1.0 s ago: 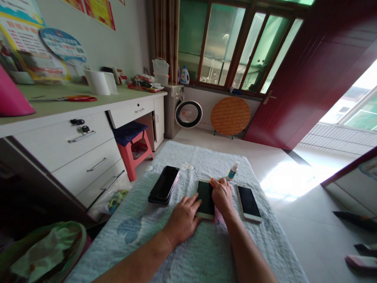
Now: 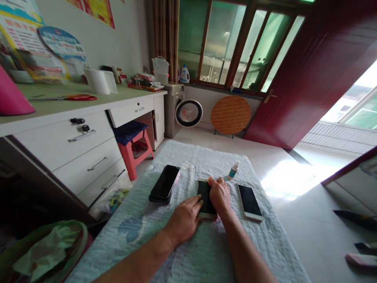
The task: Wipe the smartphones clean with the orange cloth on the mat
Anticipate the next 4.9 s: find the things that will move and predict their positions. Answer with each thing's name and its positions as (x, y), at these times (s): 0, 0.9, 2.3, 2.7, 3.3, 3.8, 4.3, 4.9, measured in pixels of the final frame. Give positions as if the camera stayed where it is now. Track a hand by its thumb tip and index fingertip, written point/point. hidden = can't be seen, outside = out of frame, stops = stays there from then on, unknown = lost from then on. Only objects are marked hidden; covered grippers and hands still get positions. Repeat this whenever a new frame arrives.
orange cleaning cloth: (211, 180) (208, 180) (200, 184) (201, 182) (205, 184) (201, 187) (214, 183) (201, 194)
right hand: (212, 183)/(208, 184) (210, 184)/(206, 184) (205, 190)/(197, 189) (205, 188)/(197, 188) (208, 188)/(203, 189) (206, 193)/(199, 194) (215, 187)/(211, 187) (202, 202)/(198, 205)

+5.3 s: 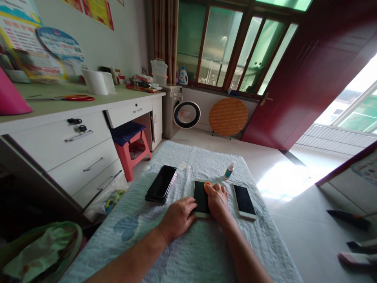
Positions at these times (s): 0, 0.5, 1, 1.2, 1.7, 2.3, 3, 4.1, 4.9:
orange cleaning cloth: (207, 186) (208, 189) (200, 194) (206, 193) (210, 185) (198, 191) (206, 194) (202, 187) (207, 186)
right hand: (209, 191)/(204, 189) (208, 193)/(205, 196) (202, 199)/(198, 202) (209, 199)/(203, 201) (211, 190)/(207, 190) (199, 196)/(196, 200) (208, 199)/(203, 201) (204, 192)/(201, 194) (209, 190)/(204, 190)

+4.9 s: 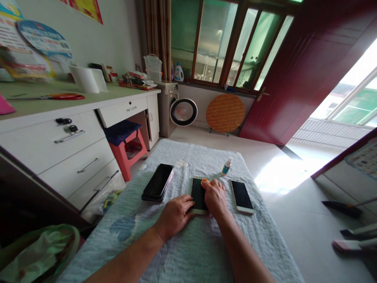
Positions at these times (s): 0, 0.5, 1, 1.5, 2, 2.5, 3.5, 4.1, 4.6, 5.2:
orange cleaning cloth: (204, 182) (204, 182) (205, 182) (195, 184) (201, 182) (195, 185) (199, 179) (195, 183) (201, 184) (201, 181)
right hand: (206, 187)/(202, 187) (206, 186)/(203, 187) (204, 185)/(203, 187) (196, 188)/(194, 191) (203, 186)/(200, 186) (196, 188)/(193, 192) (201, 184)/(198, 185) (196, 189)/(193, 189) (203, 189)/(199, 190) (202, 185)/(199, 186)

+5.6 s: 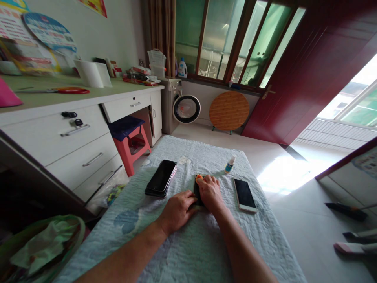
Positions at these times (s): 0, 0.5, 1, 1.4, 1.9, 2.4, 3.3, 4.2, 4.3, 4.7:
orange cleaning cloth: (199, 178) (195, 187) (196, 178) (197, 173) (212, 177) (207, 174) (210, 177) (205, 174) stops
right hand: (200, 183)/(196, 182) (198, 193)/(193, 196) (197, 182)/(195, 184) (199, 176)/(196, 178) (213, 181)/(210, 182) (207, 180)/(204, 180) (211, 180)/(209, 180) (206, 179)/(202, 179) (208, 179)/(205, 178) (208, 178)/(206, 179)

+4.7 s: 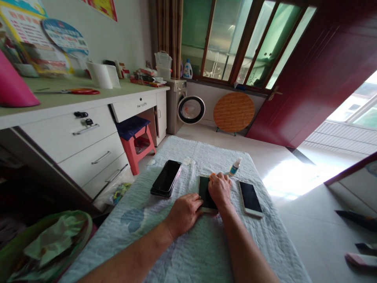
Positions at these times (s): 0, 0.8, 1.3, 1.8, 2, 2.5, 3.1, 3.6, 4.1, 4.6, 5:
orange cleaning cloth: (212, 175) (208, 175) (215, 177) (212, 175) (210, 174) (202, 173) (202, 174) (213, 175) (211, 174) (200, 173) (207, 174)
right hand: (213, 180)/(210, 181) (209, 178)/(206, 179) (216, 181)/(213, 181) (213, 181)/(210, 181) (210, 179)/(207, 179) (202, 179)/(200, 178) (204, 178)/(200, 178) (215, 181)/(211, 181) (212, 180)/(209, 181) (200, 179)/(198, 178) (209, 179)/(205, 180)

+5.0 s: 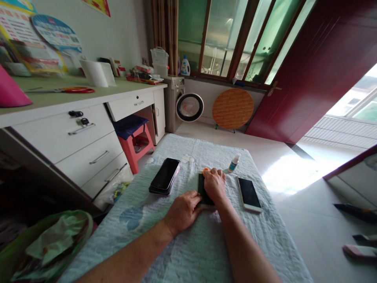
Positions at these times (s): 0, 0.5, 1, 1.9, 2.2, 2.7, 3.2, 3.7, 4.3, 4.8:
orange cleaning cloth: (206, 171) (214, 174) (205, 172) (201, 180) (203, 175) (201, 175) (197, 184) (198, 181) (199, 177) (197, 184)
right hand: (207, 176)/(204, 177) (214, 178)/(212, 178) (206, 176)/(203, 176) (201, 181)/(198, 184) (204, 178)/(200, 178) (202, 179)/(198, 180) (198, 183)/(195, 185) (199, 182)/(195, 184) (200, 180)/(196, 181) (198, 183)/(195, 186)

